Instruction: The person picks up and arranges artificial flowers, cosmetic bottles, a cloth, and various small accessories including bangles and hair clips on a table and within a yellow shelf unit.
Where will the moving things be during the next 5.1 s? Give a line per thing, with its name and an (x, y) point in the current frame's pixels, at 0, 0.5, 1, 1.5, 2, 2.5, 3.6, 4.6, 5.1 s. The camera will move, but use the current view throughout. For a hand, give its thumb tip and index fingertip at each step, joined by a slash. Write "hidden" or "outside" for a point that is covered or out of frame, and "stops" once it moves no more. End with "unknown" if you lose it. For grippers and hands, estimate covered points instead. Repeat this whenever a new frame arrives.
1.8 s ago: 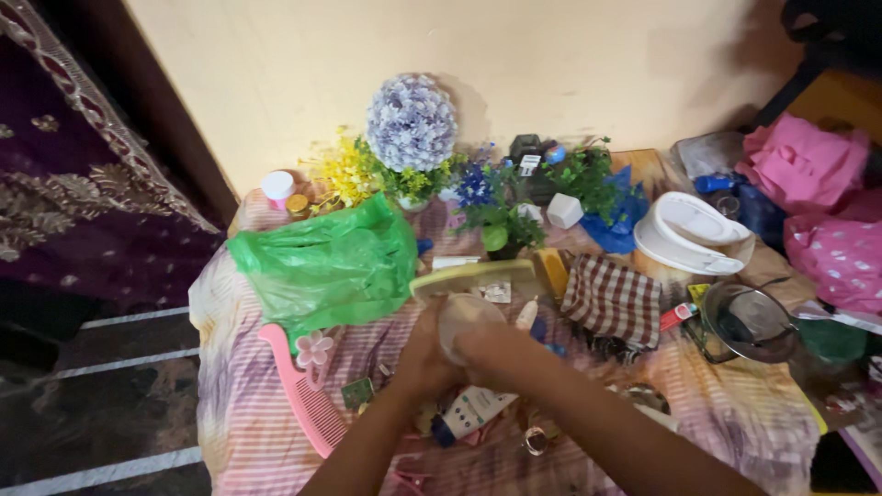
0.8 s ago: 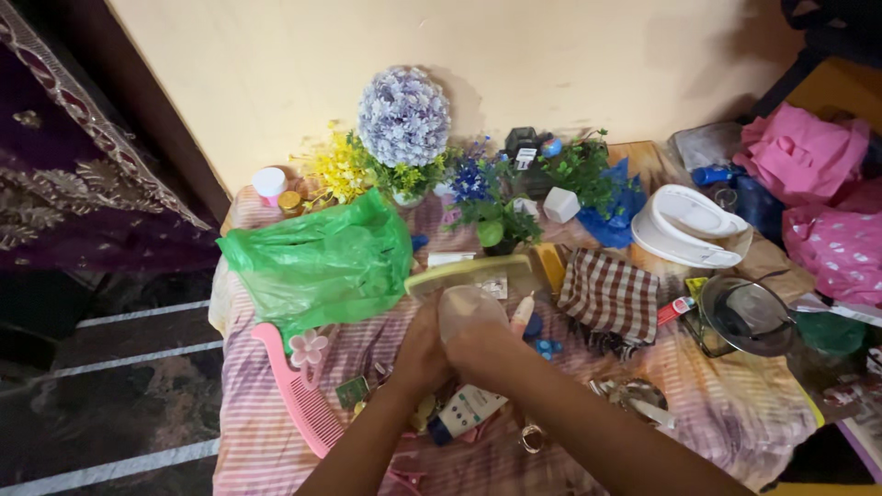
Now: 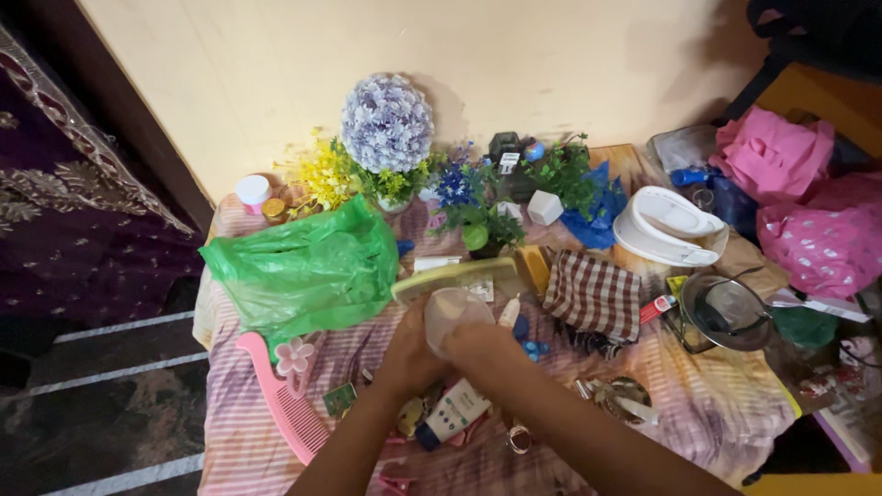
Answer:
left hand: (464, 363)/(433, 294) (467, 354)/(433, 289) (458, 359)/(432, 292) (473, 367)/(448, 298) (475, 359)/(424, 288) (478, 362)/(450, 294) (484, 366)/(440, 291) (470, 363)/(450, 290) (474, 369)/(449, 289)
right hand: (459, 361)/(454, 350) (452, 362)/(452, 351) (458, 366)/(451, 346) (485, 353)/(473, 337) (470, 352)/(467, 348) (483, 361)/(469, 352) (479, 357)/(477, 349) (459, 354)/(475, 341) (478, 361)/(468, 341)

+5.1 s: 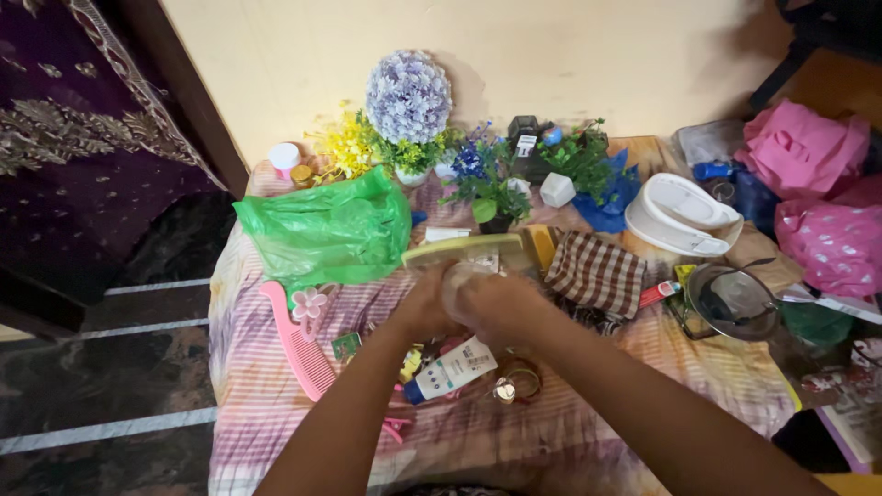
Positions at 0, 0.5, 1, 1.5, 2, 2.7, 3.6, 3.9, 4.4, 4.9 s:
clear round plastic lid: (473, 285) (473, 281) (472, 285) (473, 274) (538, 261) (537, 282) (551, 285) stops
bunch of gold and red bangles: (520, 379) (520, 379) (520, 379) (520, 379) (520, 379) (520, 379) (520, 379) (528, 380) (548, 360) (507, 280)
left hand: (474, 333)/(455, 258) (479, 319)/(450, 249) (479, 329)/(454, 258) (473, 330)/(447, 252) (472, 335)/(458, 258) (475, 333)/(457, 258) (475, 320)/(451, 257) (459, 289)/(452, 261) (456, 296)/(453, 281) (507, 300)/(506, 267)
right hand: (477, 325)/(469, 306) (465, 326)/(463, 308) (475, 321)/(465, 304) (468, 291)/(481, 281) (545, 257)/(561, 245) (542, 273)/(549, 251) (523, 376)/(543, 353) (525, 379)/(538, 357) (541, 352)/(553, 343) (506, 285)/(506, 272)

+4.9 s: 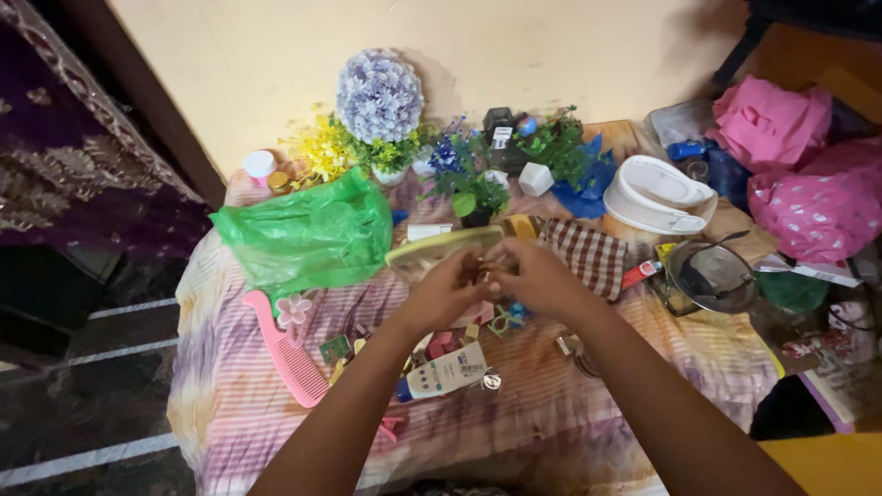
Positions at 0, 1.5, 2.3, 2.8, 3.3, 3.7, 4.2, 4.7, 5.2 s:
clear round plastic container: (462, 292) (441, 243) (475, 284) (477, 281) (478, 280) (479, 282) (446, 266) (434, 277) (432, 257)
bunch of gold and red bangles: (489, 270) (504, 248) (464, 277) (466, 293) (464, 293) (468, 297) (498, 264) (487, 308) (487, 308)
left hand: (494, 291)/(492, 259) (439, 265)/(422, 252) (441, 256)/(452, 256) (450, 256)/(460, 260) (450, 255)/(459, 259) (455, 255)/(462, 257) (429, 250)/(413, 236) (425, 265)/(410, 244) (400, 245)/(418, 243)
right hand: (492, 277)/(492, 264) (522, 248)/(523, 234) (481, 267)/(472, 246) (480, 279)/(473, 267) (481, 277)/(475, 267) (478, 290)/(479, 275) (513, 255)/(519, 245) (511, 278)/(523, 265) (608, 277)/(632, 279)

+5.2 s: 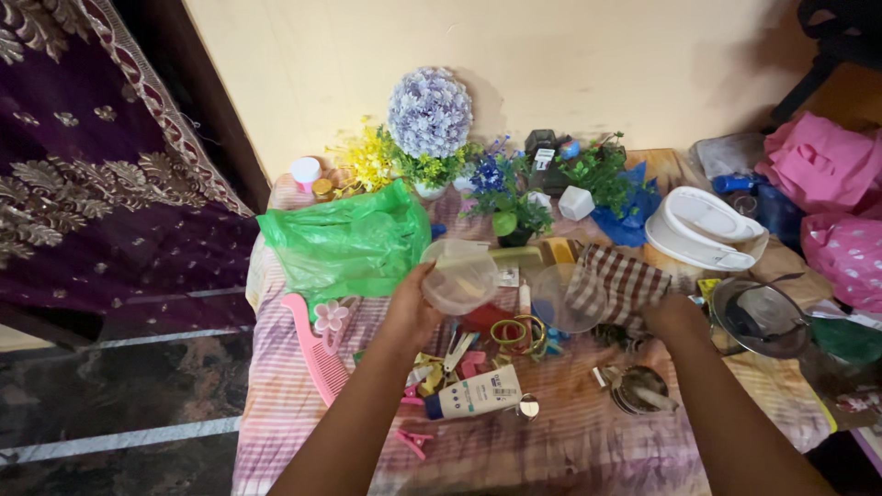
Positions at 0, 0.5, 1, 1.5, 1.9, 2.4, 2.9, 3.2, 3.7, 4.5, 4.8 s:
clear round plastic container: (459, 277) (470, 266) (467, 272) (492, 247) (497, 249) (499, 256) (463, 238) (464, 248) (470, 250) (480, 273) (480, 278)
brown and white checkered cloth: (616, 288) (641, 217) (494, 235) (498, 307) (508, 295) (506, 302) (646, 241) (653, 280) stops
left hand: (428, 263)/(445, 262) (441, 255)/(462, 254) (446, 233)/(489, 244) (503, 250)/(489, 197) (506, 263)/(489, 205) (500, 290)/(497, 215) (483, 270)/(461, 201) (479, 278)/(458, 226) (462, 287)/(449, 269) (459, 309)/(456, 295) (458, 312)/(456, 298)
right hand: (635, 309)/(661, 312) (622, 230)/(642, 227) (484, 282)/(483, 264) (488, 277)/(478, 257) (513, 258)/(498, 223) (529, 278)/(511, 243) (653, 230)/(658, 209) (570, 279)/(567, 267) (523, 327)/(524, 323) (543, 316)/(550, 308) (531, 329)/(549, 321)

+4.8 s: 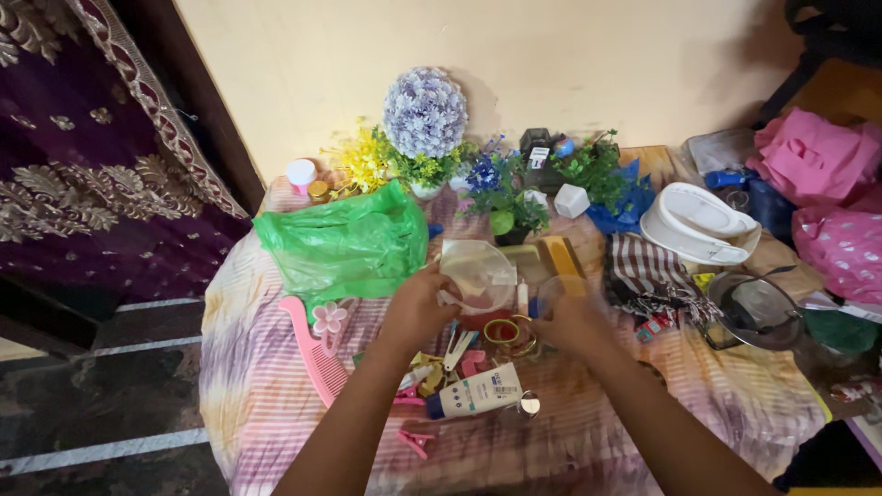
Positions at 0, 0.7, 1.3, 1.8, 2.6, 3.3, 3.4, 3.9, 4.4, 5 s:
bunch of gold and red bangles: (510, 332) (542, 271) (479, 287) (468, 288) (461, 289) (460, 290) (461, 289) (456, 291) (457, 291) (464, 287)
red bangle: hidden hidden hidden hidden (500, 324) (500, 324) (500, 324) (523, 290) (551, 251) (477, 285)
left hand: (456, 311)/(453, 297) (455, 310)/(452, 299) (472, 316)/(473, 299) (464, 309)/(463, 294) (461, 308)/(458, 294) (460, 312)/(456, 295) (459, 312)/(455, 298) (457, 315)/(453, 300) (460, 312)/(454, 300) (470, 316)/(467, 299)
right hand: (528, 327)/(546, 319) (545, 278)/(541, 270) (503, 308)/(497, 298) (525, 272)/(526, 266) (527, 321)/(546, 316) (542, 305)/(549, 301) (524, 317)/(531, 315) (490, 347)/(495, 339) (545, 263)/(552, 264) (481, 309)/(482, 304)

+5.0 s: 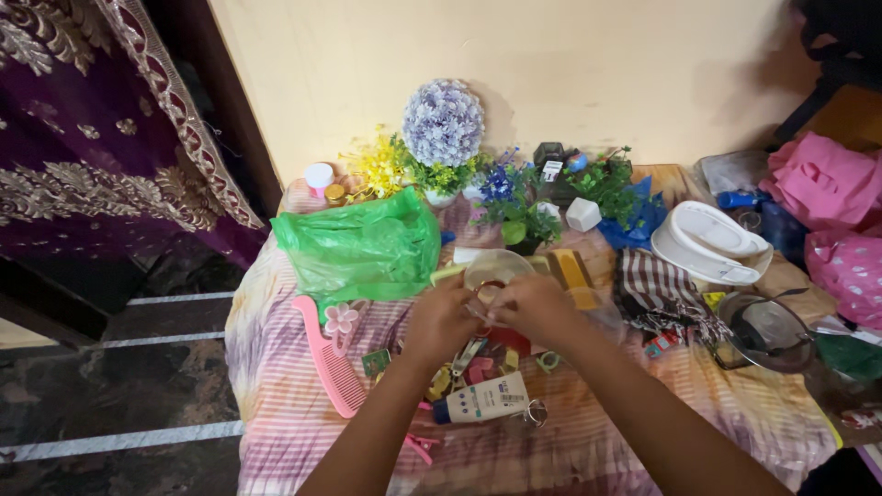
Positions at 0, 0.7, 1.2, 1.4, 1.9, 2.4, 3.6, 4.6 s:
clear round plastic container: (499, 284) (487, 282) (489, 283) (488, 282) (496, 281) (478, 276) (480, 277) (490, 277)
yellow-green bangles: (531, 324) (528, 316) (545, 289) (553, 277) (494, 293) (474, 289) (474, 291) (482, 294)
left hand: (482, 323)/(480, 306) (470, 316)/(468, 303) (471, 315)/(467, 303) (470, 315)/(466, 305) (480, 321)/(477, 307) (464, 309)/(459, 297) (466, 312)/(459, 300) (476, 316)/(474, 307)
right hand: (493, 316)/(494, 312) (534, 331)/(532, 325) (545, 321)/(551, 323) (546, 292)/(557, 291) (500, 307)/(503, 303) (493, 327)/(499, 324) (526, 283)/(537, 272) (519, 288)/(515, 267)

